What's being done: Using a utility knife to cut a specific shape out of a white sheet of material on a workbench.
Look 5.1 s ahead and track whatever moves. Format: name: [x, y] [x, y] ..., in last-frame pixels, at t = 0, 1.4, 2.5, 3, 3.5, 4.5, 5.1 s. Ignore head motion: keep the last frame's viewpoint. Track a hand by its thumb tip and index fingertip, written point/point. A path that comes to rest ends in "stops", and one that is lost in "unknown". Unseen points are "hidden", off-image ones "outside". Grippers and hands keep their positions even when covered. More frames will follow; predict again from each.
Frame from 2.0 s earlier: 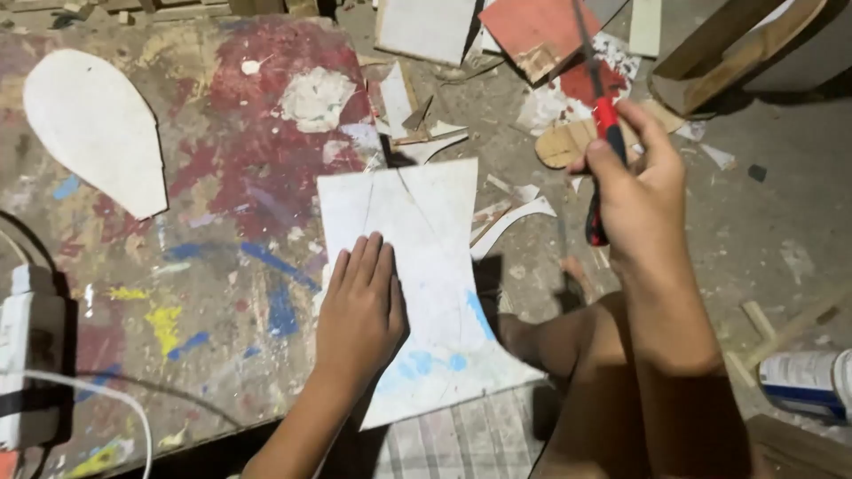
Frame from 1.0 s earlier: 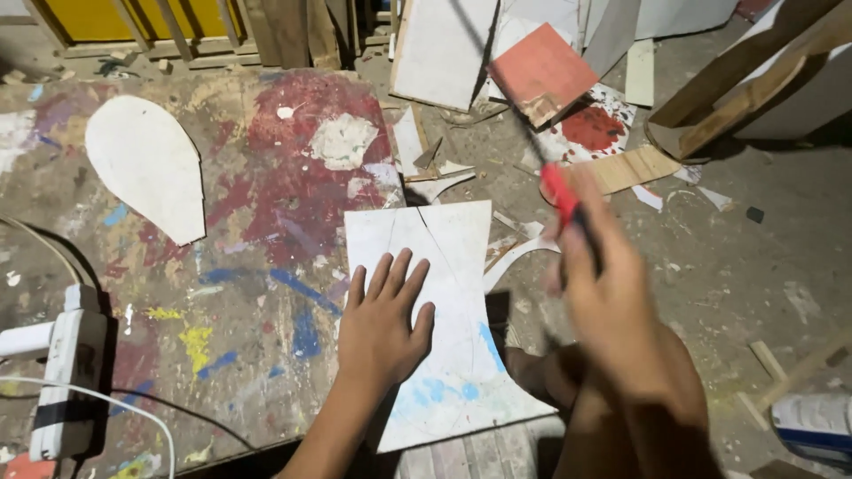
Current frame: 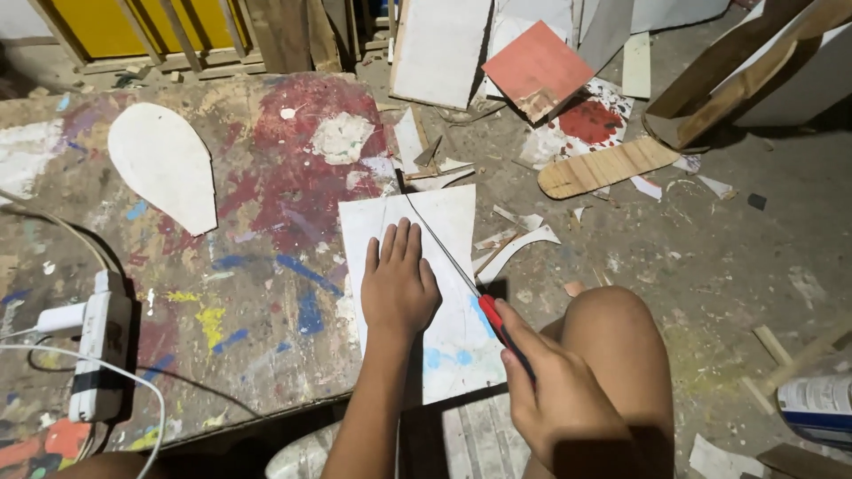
red and black handled saw knife: [489, 307] [475, 298] [470, 294] [483, 302] [470, 293] [469, 288] [459, 266]
right hand: [510, 355]/[493, 295] [495, 343]/[479, 291] [491, 335]/[469, 286] [503, 349]/[484, 294] [485, 332]/[470, 284] [483, 331]/[469, 284] [474, 308]/[462, 265]

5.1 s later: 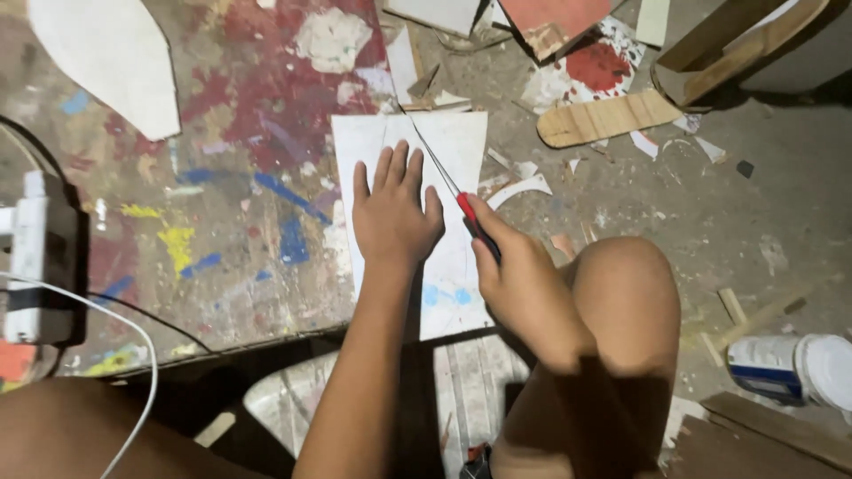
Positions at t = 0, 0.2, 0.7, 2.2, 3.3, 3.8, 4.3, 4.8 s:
red and black handled saw knife: [465, 204] [475, 226] [447, 220] [450, 204] [450, 213] [447, 222] [450, 231] [462, 249]
left hand: [431, 194]/[417, 157] [435, 196]/[423, 158] [424, 200]/[417, 162] [414, 187]/[414, 153] [419, 189]/[413, 151] [415, 186]/[411, 150] [415, 185]/[415, 153] [418, 194]/[413, 153]
right hand: [478, 252]/[467, 204] [485, 274]/[474, 221] [451, 269]/[447, 211] [464, 249]/[455, 200] [458, 257]/[453, 202] [455, 267]/[448, 210] [453, 279]/[451, 225] [472, 302]/[463, 243]

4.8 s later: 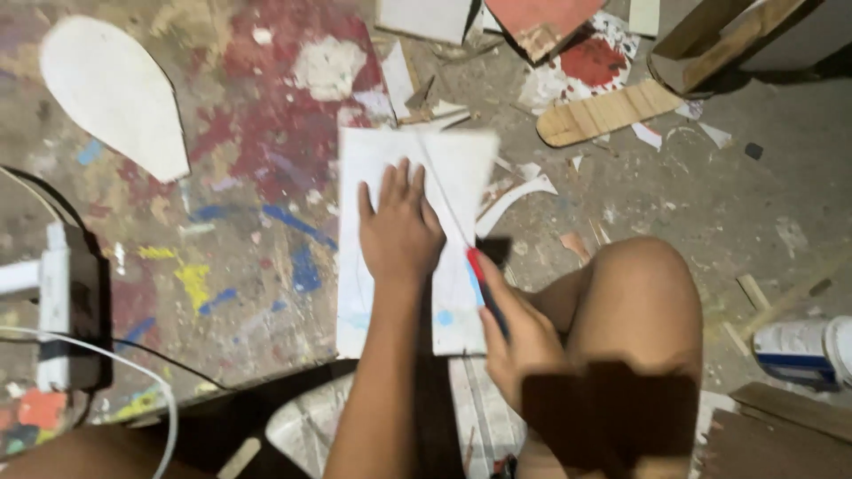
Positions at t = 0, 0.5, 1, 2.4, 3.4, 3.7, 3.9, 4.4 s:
red and black handled saw knife: [474, 259] [460, 237] [477, 257] [459, 222] [473, 258] [470, 251] [481, 253] [456, 215]
right hand: [488, 311]/[474, 254] [464, 283]/[457, 228] [488, 310]/[475, 249] [469, 266]/[460, 211] [489, 307]/[473, 246] [488, 302]/[470, 241] [503, 306]/[483, 242] [467, 258]/[453, 204]

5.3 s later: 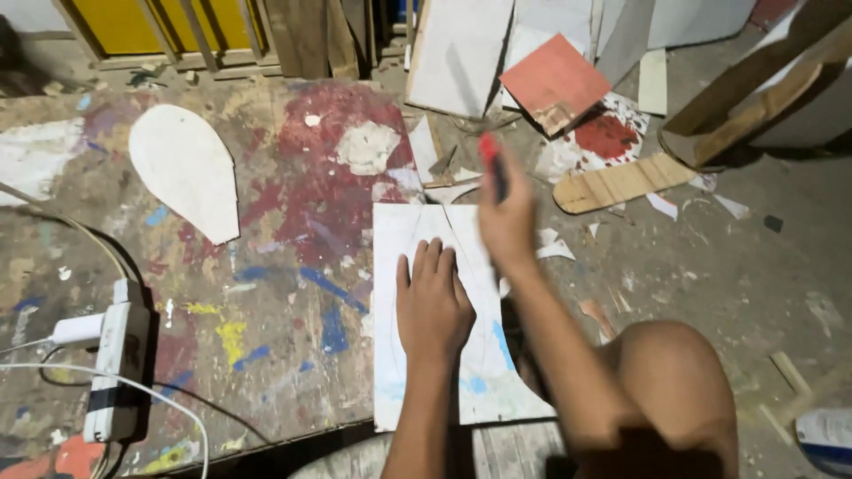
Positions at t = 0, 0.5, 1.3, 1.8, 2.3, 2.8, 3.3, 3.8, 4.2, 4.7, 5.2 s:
red and black handled saw knife: [489, 148] [601, 156] [536, 339] [530, 343] [500, 303] [461, 236] [519, 217] [538, 346] [517, 321] [484, 278] [496, 296]
left hand: [452, 271]/[452, 247] [408, 265]/[382, 227] [453, 270]/[442, 235] [454, 273]/[444, 237] [454, 271]/[444, 235] [455, 270]/[449, 238] [443, 261]/[435, 230] stops
right hand: [486, 178]/[495, 149] [602, 193]/[618, 152] [573, 413]/[571, 367] [558, 398]/[533, 340] [524, 363]/[504, 301] [468, 260]/[461, 231] [532, 259]/[529, 214] [565, 398]/[544, 343] [540, 376]/[526, 314] [502, 327]/[487, 276] [510, 344]/[493, 288]

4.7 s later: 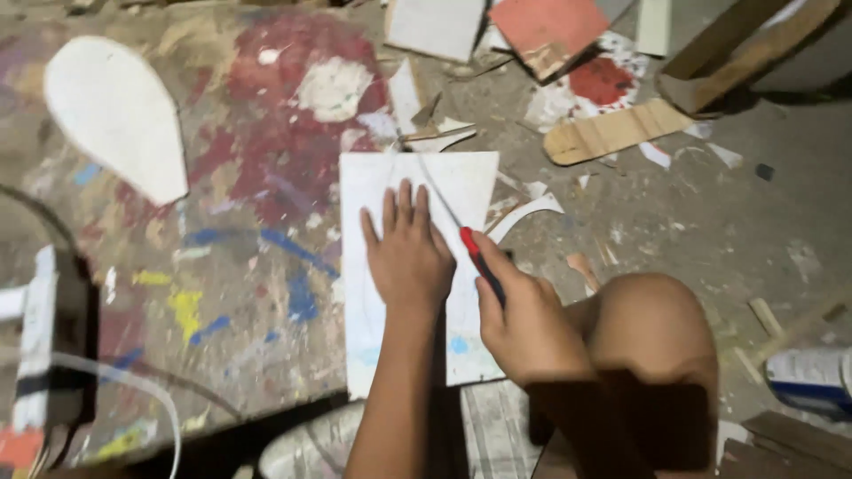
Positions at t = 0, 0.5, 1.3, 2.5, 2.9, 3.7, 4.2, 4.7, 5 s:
red and black handled saw knife: [469, 238] [482, 258] [466, 239] [465, 236] [449, 117] [541, 304] [501, 279] [506, 269] [474, 235]
right hand: [489, 293]/[473, 237] [498, 311]/[480, 250] [480, 291]/[461, 233] [470, 275]/[468, 230] [458, 158]/[464, 117] [609, 349]/[552, 312] [532, 330]/[513, 271] [529, 313]/[508, 255] [494, 275]/[475, 225]

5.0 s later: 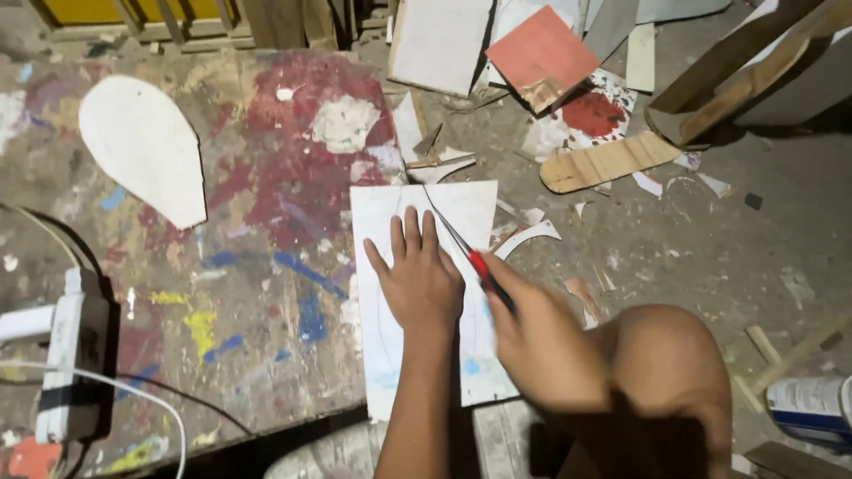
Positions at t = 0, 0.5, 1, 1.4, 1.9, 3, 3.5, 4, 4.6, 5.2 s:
red and black handled saw knife: [478, 262] [490, 271] [485, 273] [447, 223] [447, 204] [548, 345] [514, 332] [504, 324] [494, 301] [463, 259]
left hand: [441, 248]/[427, 211] [439, 248]/[423, 211] [441, 248]/[425, 211] [443, 247]/[431, 213] [447, 250]/[440, 215] [435, 256]/[415, 215] [438, 261]/[425, 222] [439, 264]/[423, 224] [438, 265]/[424, 223] [434, 254]/[424, 218]
right hand: [497, 300]/[478, 253] [510, 308]/[483, 260] [501, 306]/[479, 259] [454, 251]/[444, 221] [452, 219]/[450, 194] [578, 379]/[559, 349] [545, 386]/[515, 331] [541, 371]/[508, 319] [516, 349]/[500, 296] [474, 296]/[463, 254]

